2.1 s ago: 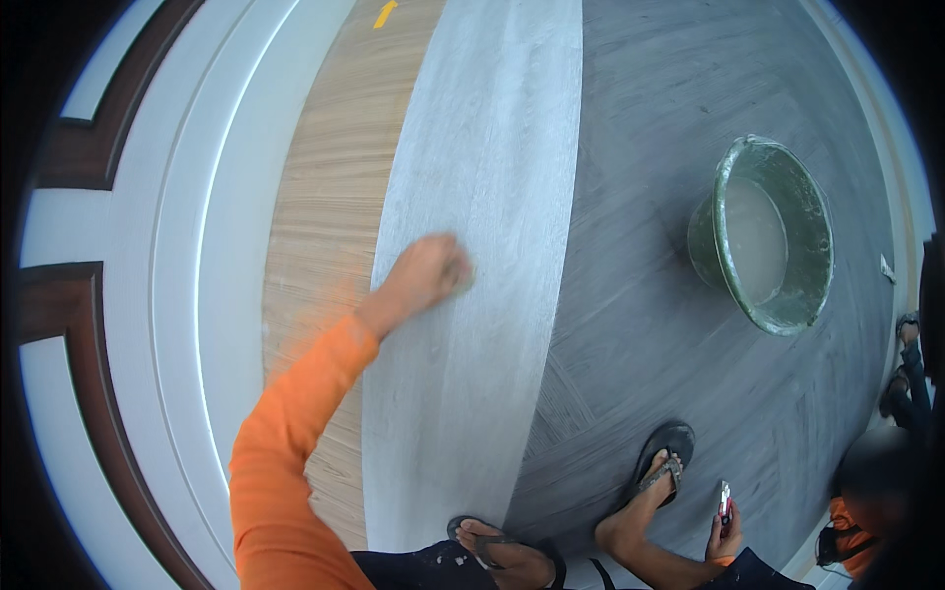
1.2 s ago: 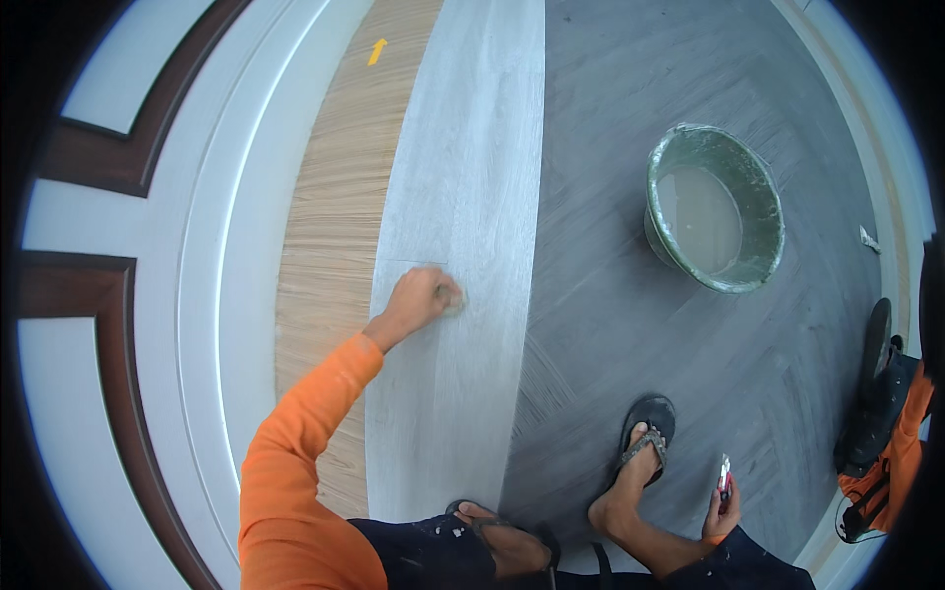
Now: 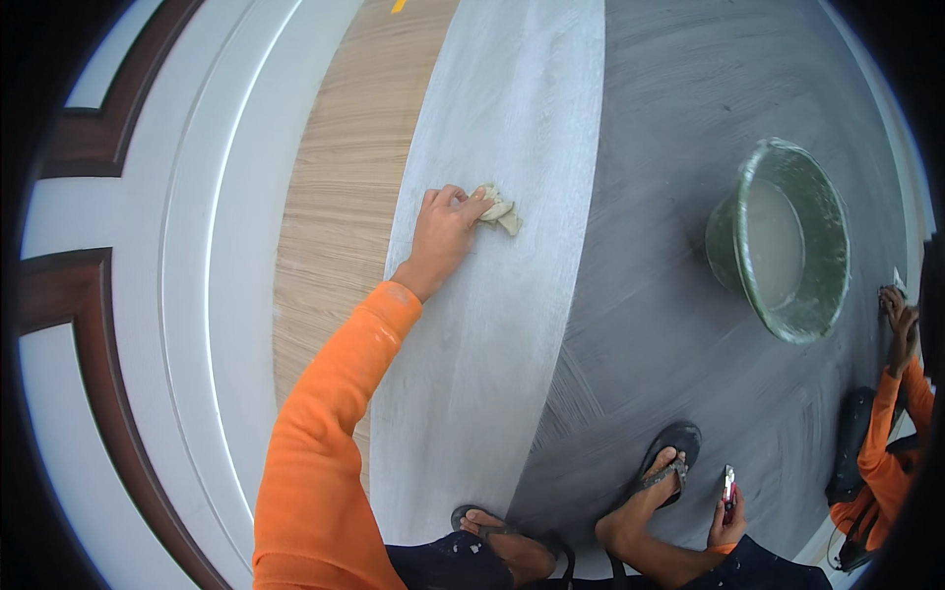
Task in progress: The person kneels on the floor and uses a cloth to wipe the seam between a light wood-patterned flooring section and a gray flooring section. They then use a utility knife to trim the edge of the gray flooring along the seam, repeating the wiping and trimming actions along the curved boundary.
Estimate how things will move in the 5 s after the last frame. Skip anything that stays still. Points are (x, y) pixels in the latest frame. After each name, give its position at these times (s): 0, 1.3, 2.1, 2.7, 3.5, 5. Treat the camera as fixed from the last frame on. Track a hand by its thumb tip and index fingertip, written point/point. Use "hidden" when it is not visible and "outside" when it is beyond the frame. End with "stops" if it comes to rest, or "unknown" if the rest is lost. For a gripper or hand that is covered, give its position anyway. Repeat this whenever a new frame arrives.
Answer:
beige cleaning cloth: (498, 209) (504, 284) (590, 279) (525, 494) (543, 459) (754, 223)
red utility knife: (728, 493) (752, 455) (729, 452) (743, 451) (726, 435) (699, 380)
left hand: (471, 215)/(488, 198) (482, 310)/(499, 295) (563, 268)/(580, 261) (500, 488)/(521, 482) (505, 457)/(522, 451) (409, 538)/(412, 523)
right hand: (722, 502)/(736, 484) (740, 467)/(758, 451) (718, 461)/(734, 440) (733, 461)/(749, 442) (720, 445)/(730, 429) (751, 228)/(757, 214)

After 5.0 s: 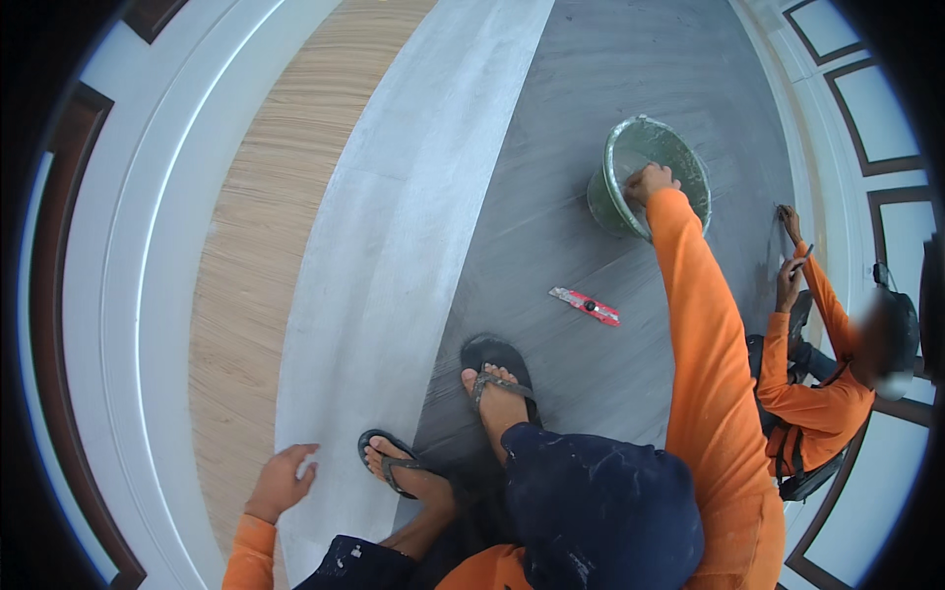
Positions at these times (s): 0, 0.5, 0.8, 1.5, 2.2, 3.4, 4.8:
beige cleaning cloth: (632, 192) (656, 182) hidden hidden hidden (626, 188) (600, 183)
left hand: (312, 467)/(315, 450) (300, 454)/(301, 438) (297, 453)/(298, 437) (327, 426)/(332, 413) (291, 421)/(297, 409) (283, 416)/(287, 404) (280, 430)/(283, 421)
right hand: (629, 194)/(635, 186) (665, 171)/(662, 163) (624, 177)/(640, 180) (408, 231)/(415, 223) (517, 161)/(521, 168) (630, 166)/(628, 163) (593, 203)/(588, 193)

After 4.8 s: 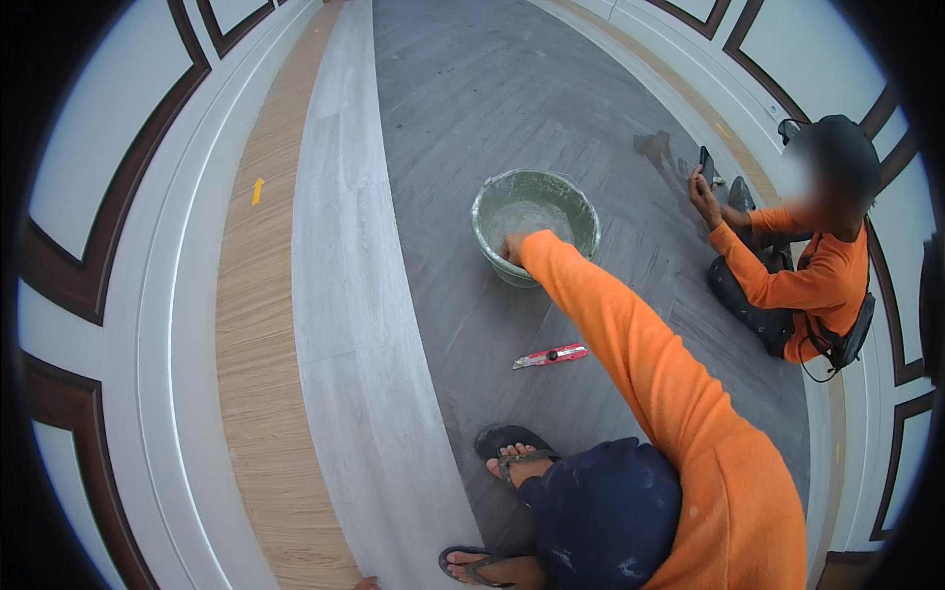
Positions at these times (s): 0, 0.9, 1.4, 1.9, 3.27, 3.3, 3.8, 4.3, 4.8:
beige cleaning cloth: (506, 249) (512, 242) (535, 246) (536, 240) (515, 226) (515, 226) (527, 225) (538, 224) (549, 224)
right hand: (511, 270)/(502, 264) (524, 249)/(514, 245) (525, 227)/(524, 220) (519, 208)/(518, 219) (507, 231)/(518, 227) (505, 230)/(517, 228) (503, 233)/(518, 234) (514, 224)/(525, 223) (539, 208)/(538, 204)

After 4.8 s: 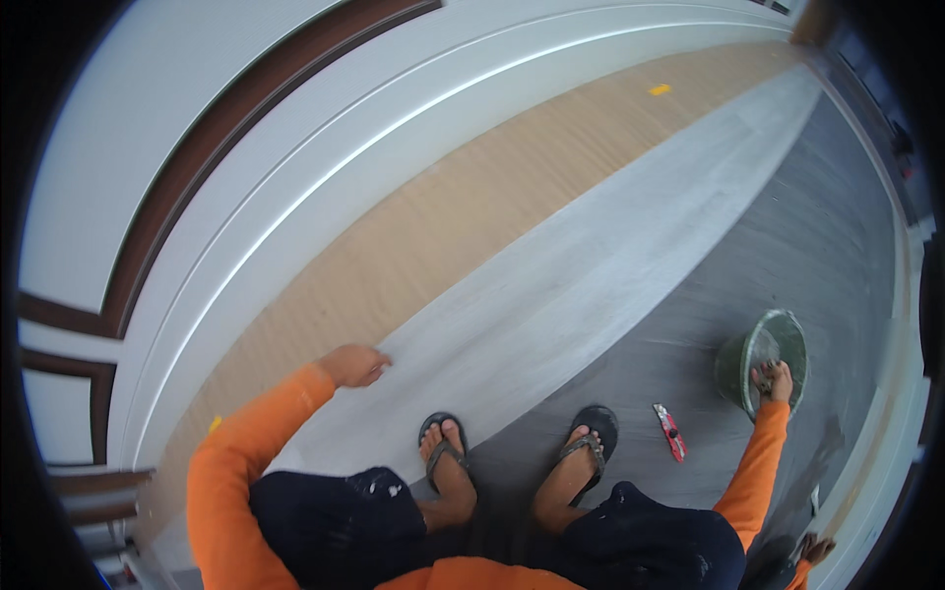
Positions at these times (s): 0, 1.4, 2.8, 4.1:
beige cleaning cloth: (762, 378) (765, 354) (795, 363) hidden
left hand: (377, 371)/(386, 366) (377, 388)/(384, 382) (391, 354)/(397, 350) (447, 277)/(431, 265)
right hand: (772, 363)/(774, 360) (769, 336)/(768, 345) (783, 343)/(797, 353) (463, 195)/(459, 184)

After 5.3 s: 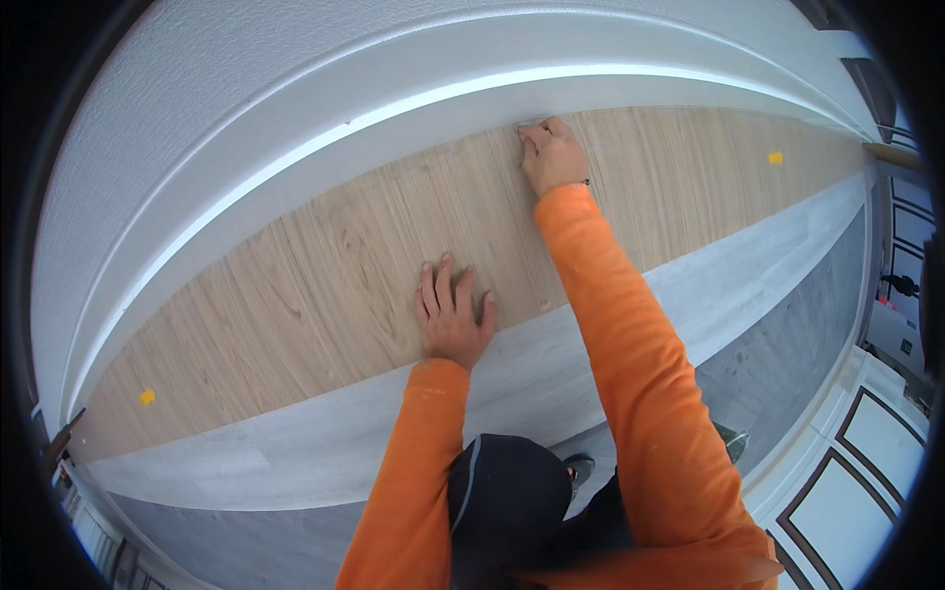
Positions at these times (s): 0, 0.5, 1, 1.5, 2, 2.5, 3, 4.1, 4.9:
beige cleaning cloth: (527, 130) (524, 150) (523, 141) (529, 132) (531, 145) (528, 166) (552, 175) (592, 163) (607, 153)
right hand: (529, 137)/(523, 133) (530, 148)/(523, 147) (528, 143)/(524, 139) (537, 134)/(532, 128) (538, 149)/(532, 143) (531, 158)/(527, 158) (540, 176)/(543, 175) (592, 167)/(589, 168) (614, 145)/(605, 145)

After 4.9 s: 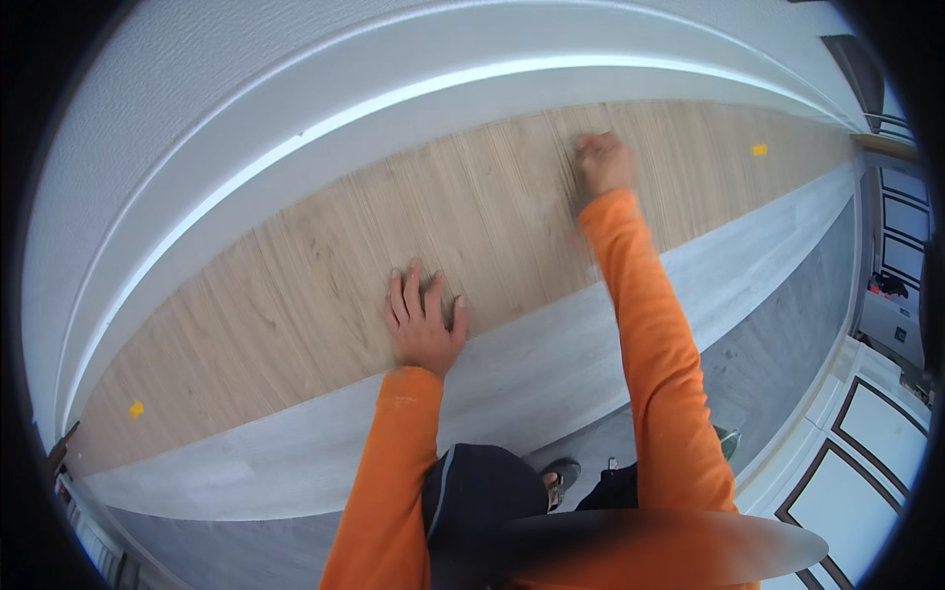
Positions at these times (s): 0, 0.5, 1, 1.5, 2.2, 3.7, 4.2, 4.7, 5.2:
beige cleaning cloth: (582, 150) (584, 151) (594, 157) (580, 165) (572, 156) (597, 169) (588, 167) (581, 163) (413, 172)
right hand: (588, 142)/(580, 143) (581, 145)/(581, 147) (597, 162)/(589, 147) (583, 159)/(572, 153) (585, 155)/(572, 147) (604, 175)/(595, 168) (596, 172)/(588, 164) (589, 161)/(584, 153) (422, 176)/(414, 166)

